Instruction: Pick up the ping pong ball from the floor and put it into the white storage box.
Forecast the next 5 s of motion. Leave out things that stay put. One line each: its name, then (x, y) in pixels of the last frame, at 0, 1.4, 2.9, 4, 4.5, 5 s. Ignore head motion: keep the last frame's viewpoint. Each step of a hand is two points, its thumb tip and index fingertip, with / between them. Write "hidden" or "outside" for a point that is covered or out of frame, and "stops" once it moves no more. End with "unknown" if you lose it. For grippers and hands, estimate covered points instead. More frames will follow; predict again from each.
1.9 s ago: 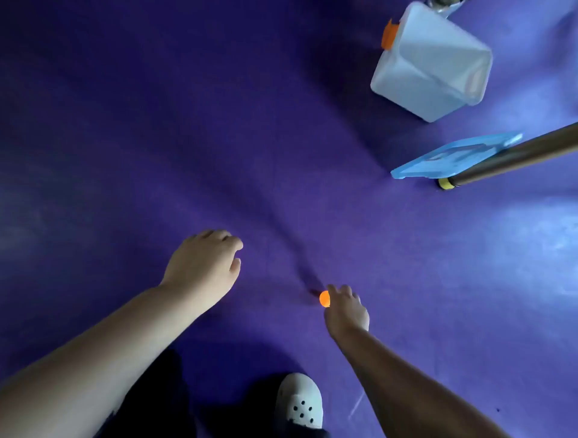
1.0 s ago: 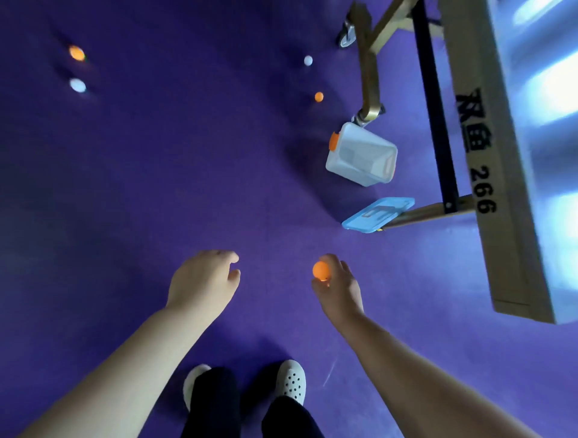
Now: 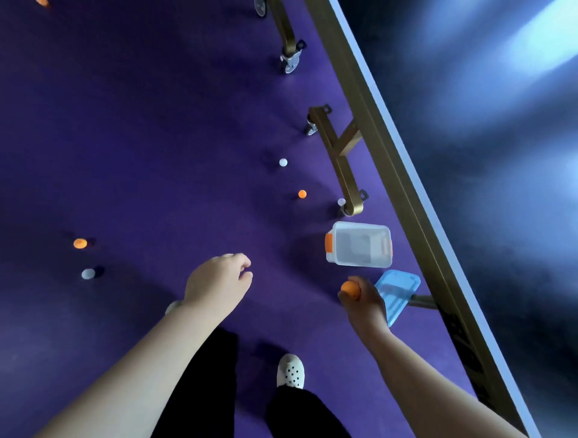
white storage box with orange latches: (359, 245) (348, 251) (235, 179) (235, 174) (247, 171) (270, 180)
orange ping pong ball: (350, 290) (188, 223) stops
orange ping pong ball: (303, 194) (303, 194) (299, 194) hidden (258, 173) (151, 228)
white ping pong ball: (283, 163) (283, 163) (283, 163) (277, 166) (244, 167) (267, 190)
left hand: (245, 267)/(246, 259) (280, 220)/(286, 209) (212, 184)/(212, 182) (217, 180)/(215, 178) (231, 178)/(230, 173) (254, 182)/(252, 178)
right hand: (342, 294)/(344, 285) (331, 260)/(333, 267) (288, 198)/(287, 202) (279, 170)/(277, 164) (242, 169)/(247, 161) (317, 194)/(319, 193)

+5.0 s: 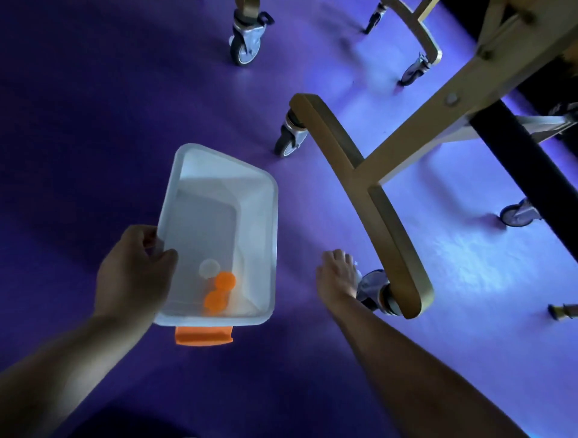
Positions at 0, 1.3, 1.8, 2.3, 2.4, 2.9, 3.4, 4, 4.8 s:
white storage box with orange latches: (218, 237) outside hidden hidden hidden hidden hidden hidden hidden
right hand: (325, 264)/(325, 261) outside outside unknown

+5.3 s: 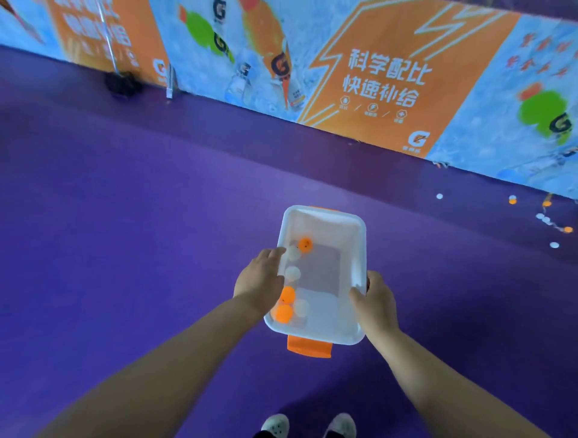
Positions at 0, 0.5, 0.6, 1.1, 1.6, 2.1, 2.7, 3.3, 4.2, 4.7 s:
white storage box with orange latches: (319, 275) (353, 213) (372, 204) (450, 173) (517, 140) (575, 138) outside (548, 164) (480, 186) (497, 185)
white ping pong ball: (439, 196) (439, 196) (439, 196) (439, 196) (439, 196) (439, 196) (439, 196) (439, 196) (444, 194) (513, 164)
left hand: (274, 274)/(281, 246) (329, 207)/(328, 186) (349, 196)/(347, 176) (433, 156)/(435, 147) (501, 120)/(509, 117) (566, 117)/(572, 115) (572, 108)/(573, 109) (516, 147)/(516, 149) (441, 198)/(438, 196) (507, 171)/(504, 169)
right hand: (356, 288)/(358, 282) (395, 215)/(392, 209) (413, 205)/(410, 199) (487, 173)/(489, 173) (546, 143)/(550, 144) outside outside (565, 168)/(570, 167) (494, 185)/(496, 184) (513, 182)/(515, 181)

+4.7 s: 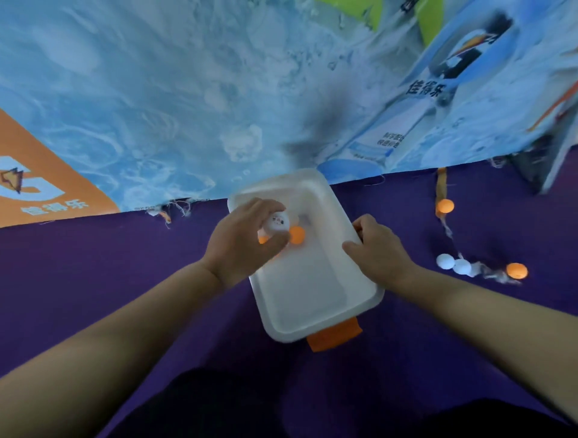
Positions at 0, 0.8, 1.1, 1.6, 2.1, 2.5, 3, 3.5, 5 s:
white storage box with orange latches: (305, 256) (543, 298) (535, 303) (541, 318) (568, 334) outside outside stops
white ping pong ball: (277, 222) outside outside outside outside hidden hidden hidden hidden
orange ping pong ball: (378, 249) (380, 252) (371, 259) hidden hidden hidden hidden hidden hidden
left hand: (287, 234)/(283, 211) (378, 248)/(392, 244) (360, 267)/(372, 260) (390, 231)/(380, 230) outside outside outside (541, 306)/(546, 299) (469, 241)/(473, 237)
right hand: (345, 241)/(350, 232) outside outside outside outside outside outside (532, 372)/(525, 351) (534, 269)/(531, 257)

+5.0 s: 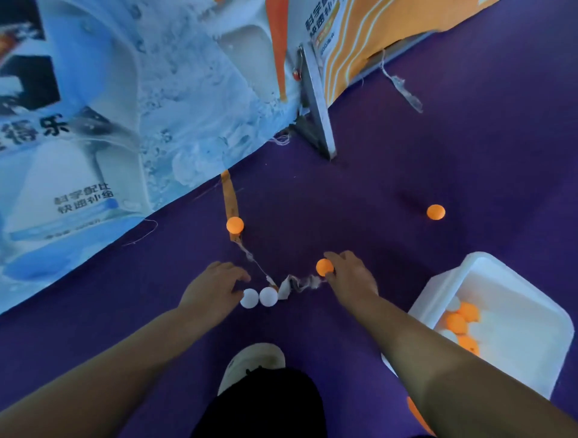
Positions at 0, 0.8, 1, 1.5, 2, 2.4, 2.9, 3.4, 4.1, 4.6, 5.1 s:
white storage box with orange latches: (492, 334) (492, 334) (492, 334) (492, 334) (492, 334) (526, 347) outside outside outside outside outside
white ping pong ball: (249, 298) (240, 278) hidden hidden hidden (543, 343) hidden hidden hidden hidden hidden
white ping pong ball: (268, 296) (268, 293) (289, 274) hidden hidden hidden hidden hidden hidden hidden hidden
orange ping pong ball: (235, 225) (235, 225) (234, 225) (369, 250) (475, 337) hidden hidden hidden hidden hidden hidden
left hand: (241, 285)/(250, 272) (239, 278)/(241, 273) (231, 228)/(225, 224) (394, 253)/(368, 248) (502, 362)/(516, 329) (545, 356)/(568, 326) (497, 209)/(508, 191) (447, 220)/(460, 213) outside outside outside
right hand: (328, 270)/(326, 251) (263, 296)/(269, 284) (280, 277)/(295, 273) (525, 297)/(502, 308) (551, 374)/(574, 379) outside outside outside outside outside outside

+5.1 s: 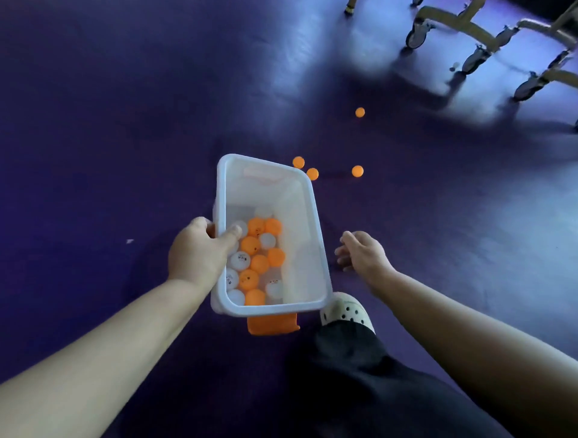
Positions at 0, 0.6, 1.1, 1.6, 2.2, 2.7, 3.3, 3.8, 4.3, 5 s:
white storage box with orange latches: (269, 237) (289, 203) (295, 178) (294, 183) (290, 181) (282, 187) (295, 152) (360, 24) (350, 43) (329, 55)
orange ping pong ball: (358, 171) (358, 171) (358, 167) (342, 151) hidden hidden hidden hidden hidden hidden
orange ping pong ball: (312, 173) (312, 173) (312, 173) (312, 173) (312, 173) (332, 143) (340, 76) hidden hidden hidden
orange ping pong ball: (298, 163) (298, 163) (298, 163) (298, 163) (298, 163) (298, 163) (297, 109) hidden hidden hidden
left hand: (238, 221)/(223, 237) (264, 192)/(259, 207) (277, 169)/(274, 184) (277, 172)/(275, 185) (271, 173)/(268, 187) (261, 180)/(259, 193) (272, 146)/(271, 155) outside (334, 23)/(327, 29) (317, 43)/(312, 49)
right hand: (344, 237)/(340, 243) (367, 245)/(366, 243) (365, 173)/(358, 156) (344, 139)/(339, 147) (333, 150)/(326, 153) (317, 167)/(315, 165) (303, 98)/(302, 101) outside (395, 66)/(391, 66) (362, 105)/(355, 103)

